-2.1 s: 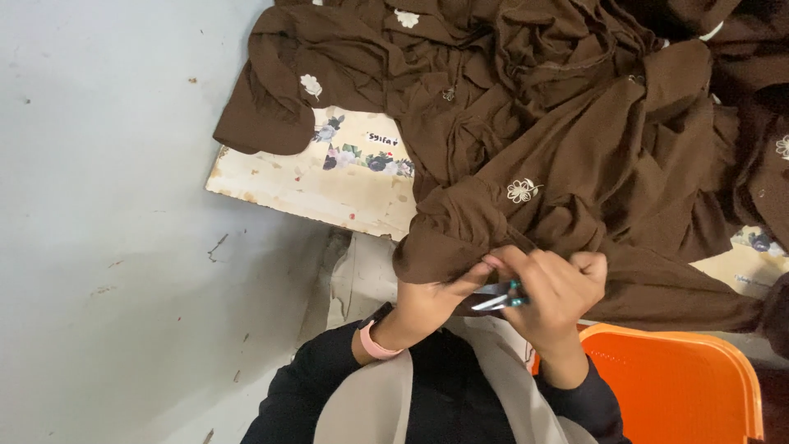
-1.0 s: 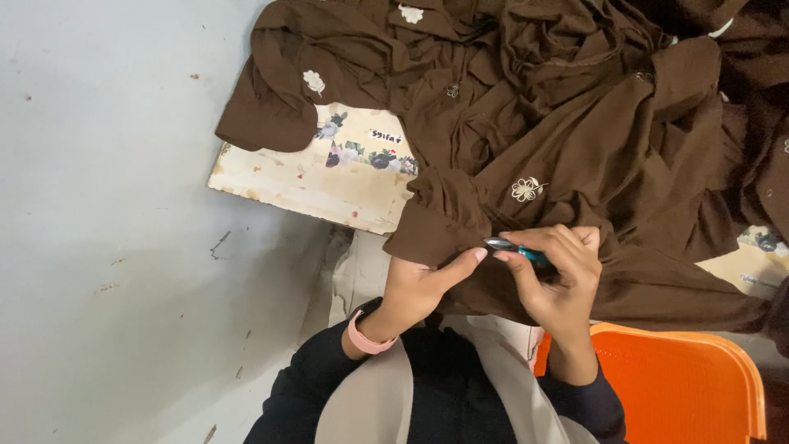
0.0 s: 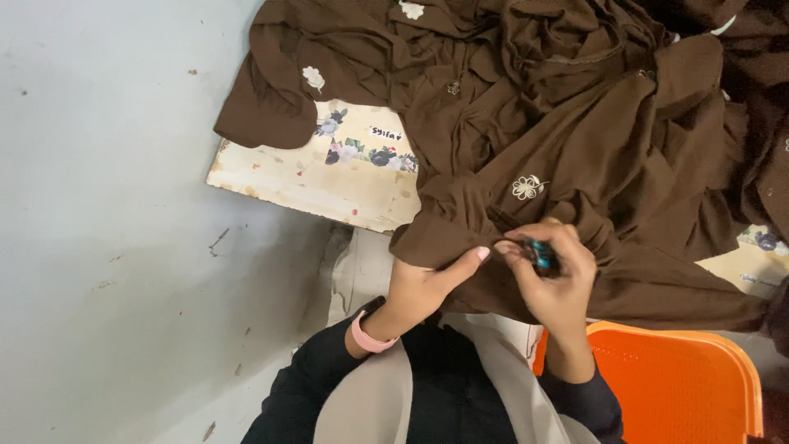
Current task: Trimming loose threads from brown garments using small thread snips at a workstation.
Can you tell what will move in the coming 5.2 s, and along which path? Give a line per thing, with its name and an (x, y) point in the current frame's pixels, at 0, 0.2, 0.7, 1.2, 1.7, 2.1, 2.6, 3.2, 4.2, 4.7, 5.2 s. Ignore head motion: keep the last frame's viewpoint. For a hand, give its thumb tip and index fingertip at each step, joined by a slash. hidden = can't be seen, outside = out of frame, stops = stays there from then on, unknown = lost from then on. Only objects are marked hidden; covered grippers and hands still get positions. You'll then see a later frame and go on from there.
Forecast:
teal-handled thread snips: (540, 255) (516, 285) (521, 271) (507, 258) (525, 259) (568, 277) (502, 268) (484, 252) (516, 243) (524, 258) (510, 252)
left hand: (486, 254)/(480, 231) (495, 257)/(487, 239) (476, 247)/(476, 247) (474, 255)/(475, 237) (479, 253)/(477, 233) (462, 253)/(461, 229) (420, 248)/(426, 219) (413, 209)/(438, 186) (450, 258)/(490, 236) (435, 241)/(466, 235) (446, 242)/(472, 235)
right hand: (496, 244)/(506, 237) (489, 254)/(498, 246) (500, 285)/(518, 260) (491, 257)/(502, 249) (498, 262)/(516, 241) (529, 243)/(527, 260) (467, 245)/(478, 256) (452, 238)/(454, 233) (481, 229)/(509, 213) (499, 256)/(524, 247) (492, 248)/(507, 245)

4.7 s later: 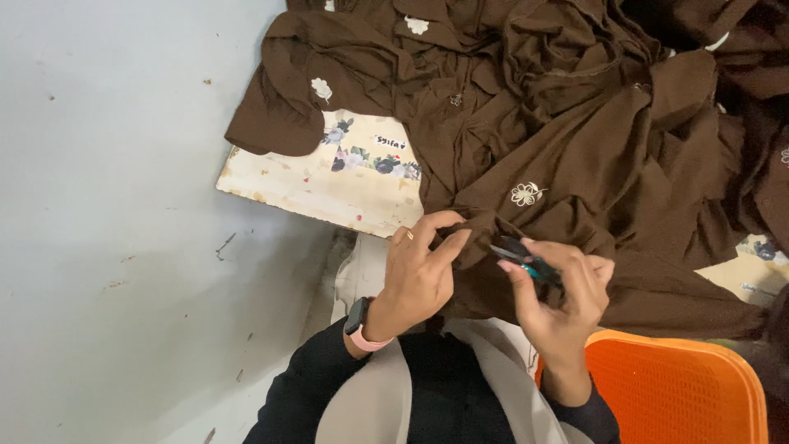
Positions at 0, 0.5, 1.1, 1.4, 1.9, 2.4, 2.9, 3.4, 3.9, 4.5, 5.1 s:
teal-handled thread snips: (525, 260) (511, 253) (504, 250) (531, 248) (523, 254) (515, 255) (525, 256) (515, 255) (502, 241) (489, 242) (507, 260)
left hand: (439, 243)/(468, 237) (449, 244)/(475, 237) (458, 237)/(468, 236) (442, 243)/(462, 245) (437, 247)/(467, 248) (437, 248)/(465, 251) (438, 254)/(465, 255) (443, 256)/(468, 258) (443, 268)/(479, 231) (439, 272)/(478, 236) (399, 234)/(427, 220)
right hand: (501, 258)/(525, 249) (494, 249)/(508, 246) (491, 246)/(499, 247) (507, 251)/(519, 236) (496, 258)/(509, 244) (491, 263)/(502, 244) (503, 260)/(513, 244) (493, 253)/(506, 245) (506, 238)/(513, 234) (511, 236)/(501, 236) (456, 251)/(472, 234)

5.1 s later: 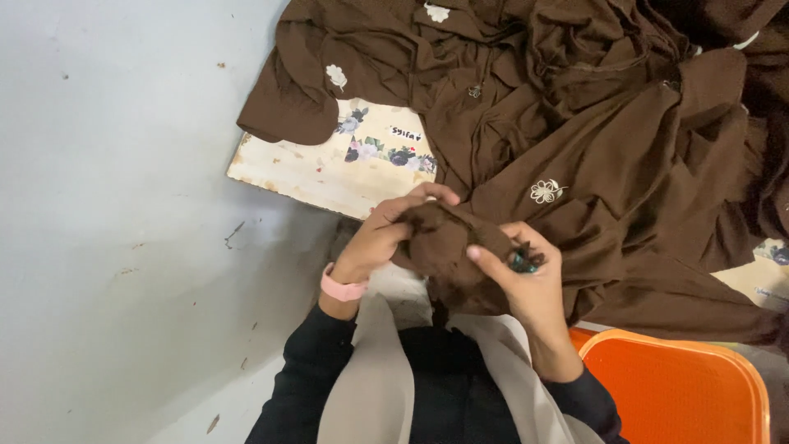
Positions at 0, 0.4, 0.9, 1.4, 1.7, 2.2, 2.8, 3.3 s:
teal-handled thread snips: (524, 259) (540, 230) (529, 234) (552, 229) (557, 255) (555, 315) (544, 270) (466, 311)
left hand: (413, 229)/(443, 216) (405, 211)/(373, 167) (469, 181)/(471, 176) (435, 275)/(455, 273) (458, 257)/(451, 248) (466, 256)/(459, 241) (412, 250)/(446, 226) (441, 262)/(434, 235)
right hand: (472, 249)/(489, 231) (489, 205)/(515, 211) (491, 212)/(492, 216) (528, 203)/(518, 214) (523, 216)/(558, 207) (527, 282)/(519, 281) (495, 236)/(519, 251) (462, 268)/(451, 266)

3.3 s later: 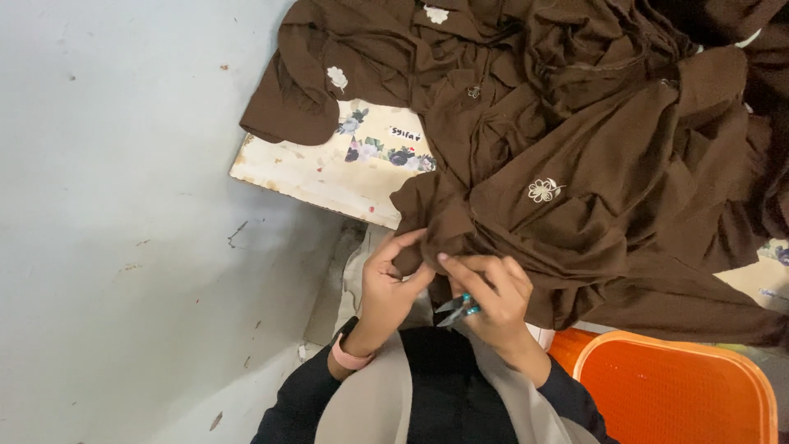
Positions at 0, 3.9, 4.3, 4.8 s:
teal-handled thread snips: (460, 307) (785, 242) (629, 183) hidden
brown garment with white embroidered flowers: (597, 173) (606, 103) (687, 87) (585, 120)
left hand: (436, 259)/(429, 232) (586, 72)/(555, 80) unknown
right hand: (457, 265)/(445, 263) (717, 200)/(725, 200) (540, 170)/outside unknown

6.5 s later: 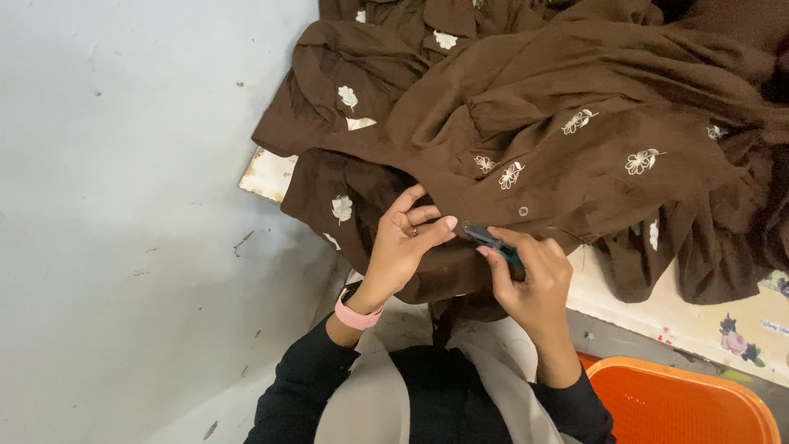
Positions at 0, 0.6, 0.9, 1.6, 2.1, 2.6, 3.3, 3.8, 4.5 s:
teal-handled thread snips: (493, 243) (496, 259) (548, 266) (505, 247) (477, 303) (509, 316) (507, 277) (539, 308) (524, 291)
left hand: (455, 221)/(440, 184) (465, 250)/(450, 215) (455, 243)/(445, 208) (464, 250)/(454, 210) (466, 245)/(454, 209) (460, 239)/(450, 214) (465, 251)/(456, 219) (468, 251)/(459, 221) (468, 262)/(458, 226)
right hand: (483, 245)/(490, 234) (475, 230)/(477, 228) (520, 236)/(513, 245) (486, 243)/(495, 237) (480, 285)/(476, 269) (484, 281)/(485, 283) (496, 275)/(506, 269) (499, 282)/(520, 266) (502, 277)/(517, 279)

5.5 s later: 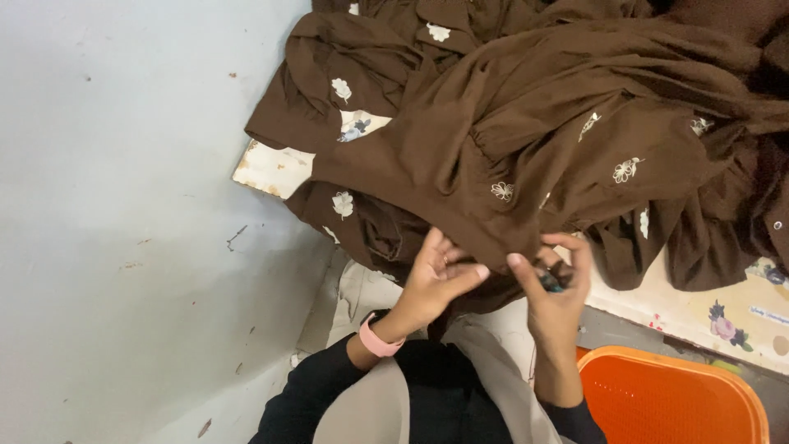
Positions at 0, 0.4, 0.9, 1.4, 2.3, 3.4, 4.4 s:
teal-handled thread snips: (554, 277) (572, 270) (486, 258) (486, 265) (479, 297) (457, 272) (519, 280)
brown garment with white embroidered flowers: (542, 146) (531, 151) (527, 151) (525, 151) stops
left hand: (489, 274)/(467, 220) (413, 221)/(408, 254) (427, 243)/(439, 247) (426, 249)/(434, 252) (453, 278)/(454, 269) (447, 272)/(439, 267) (450, 273)/(452, 270)
right hand: (513, 256)/(545, 237) (553, 256)/(598, 245) (472, 259)/(480, 248) (473, 266)/(480, 255) (464, 256)/(465, 256) (442, 274)/(458, 267) (478, 255)/(492, 246)

